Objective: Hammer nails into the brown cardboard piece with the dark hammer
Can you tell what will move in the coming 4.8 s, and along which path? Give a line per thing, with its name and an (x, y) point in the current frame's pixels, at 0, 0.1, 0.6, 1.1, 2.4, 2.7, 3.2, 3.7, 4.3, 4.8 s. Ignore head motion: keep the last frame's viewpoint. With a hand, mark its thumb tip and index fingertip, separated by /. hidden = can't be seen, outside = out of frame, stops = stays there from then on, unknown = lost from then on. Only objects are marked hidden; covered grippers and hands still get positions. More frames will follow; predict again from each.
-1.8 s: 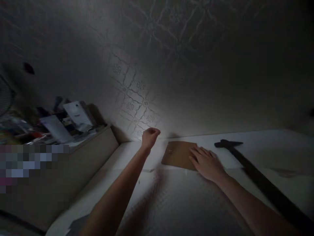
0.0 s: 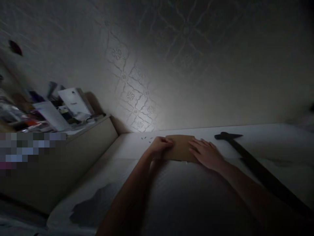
dark long-handled hammer: (248, 158) (248, 158) (247, 153) (238, 144) (209, 145) (209, 146) (208, 148) (206, 148) stops
left hand: (175, 145)/(173, 146) (175, 145)/(173, 146) (173, 139)/(173, 145) (165, 130)/(171, 138) (161, 134)/(164, 138) (163, 136)/(166, 140) (175, 163)/(170, 141) (181, 163)/(173, 140) stops
right hand: (190, 149)/(188, 143) (191, 148)/(188, 143) (239, 151)/(240, 144) (229, 143)/(229, 140) (200, 144)/(195, 138) (200, 144)/(195, 137) (199, 146)/(192, 138) (197, 147)/(190, 139) (197, 149)/(189, 141) (196, 150)/(188, 141)

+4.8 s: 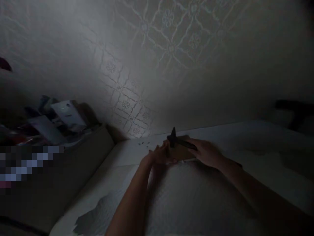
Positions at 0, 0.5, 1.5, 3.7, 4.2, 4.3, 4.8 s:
dark long-handled hammer: (197, 148) (197, 147) (199, 147) (200, 147) (214, 142) (218, 142) (226, 145)
right hand: (190, 149)/(183, 142) (191, 149)/(183, 141) (193, 147)/(185, 140) (193, 147)/(185, 139) (204, 140)/(203, 135) (208, 140)/(207, 135) (217, 141)/(217, 141)

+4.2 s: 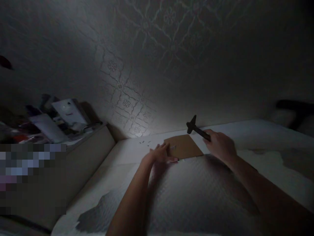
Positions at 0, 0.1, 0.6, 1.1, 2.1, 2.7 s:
dark long-handled hammer: (215, 141) (219, 141) (227, 144) (227, 144) (229, 150) (229, 150)
left hand: (179, 162)/(170, 143) (179, 162)/(170, 144) (163, 142)/(162, 142) (144, 146)/(144, 142) (146, 142)/(147, 142) (174, 144)/(171, 150)
right hand: (205, 139)/(203, 134) (209, 139)/(208, 134) (218, 140)/(218, 141) (218, 140)/(220, 141) (188, 151)/(183, 148) (185, 156)/(180, 151)

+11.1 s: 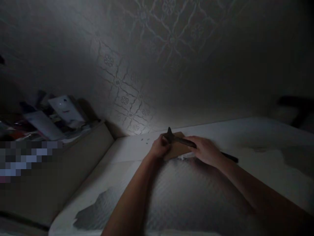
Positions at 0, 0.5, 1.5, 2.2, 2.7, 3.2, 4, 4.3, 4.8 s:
dark long-handled hammer: (196, 146) (196, 146) (196, 146) (196, 144) (195, 145) (196, 145) (203, 140) (210, 141) (221, 140)
left hand: (170, 147)/(168, 138) (170, 147)/(168, 137) (169, 146)/(168, 137) (170, 146)/(169, 138) (170, 147)/(168, 138) (170, 146)/(168, 138) (170, 145)/(165, 135) (170, 144)/(165, 136) (164, 139)/(162, 135)
right hand: (191, 147)/(182, 141) (191, 147)/(182, 141) (191, 146)/(182, 140) (190, 146)/(181, 139) (191, 147)/(182, 141) (190, 147)/(182, 141) (196, 140)/(189, 133) (204, 139)/(196, 132) (213, 135)/(210, 132)

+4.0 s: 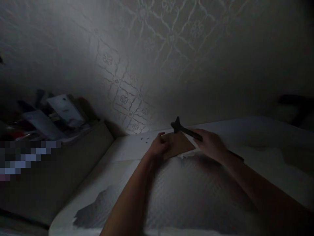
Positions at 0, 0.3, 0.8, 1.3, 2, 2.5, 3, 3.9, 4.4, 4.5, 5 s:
dark long-handled hammer: (203, 139) (210, 140) (220, 139) (224, 138) (216, 141) (218, 142) (217, 142) (220, 147) stops
left hand: (169, 144)/(165, 134) (170, 143)/(165, 135) (164, 138)/(162, 134) (146, 140)/(148, 136) (142, 144)/(145, 143) (146, 144)/(148, 142) (144, 142)/(146, 142) (141, 143)/(142, 144) (138, 144)/(139, 141) (138, 143)/(139, 141) (148, 143)/(151, 141)
right hand: (196, 139)/(189, 132) (203, 138)/(196, 131) (213, 134)/(209, 130) (218, 135)/(214, 132) (211, 136)/(209, 136) (212, 139)/(211, 142) (207, 137)/(207, 134) unknown

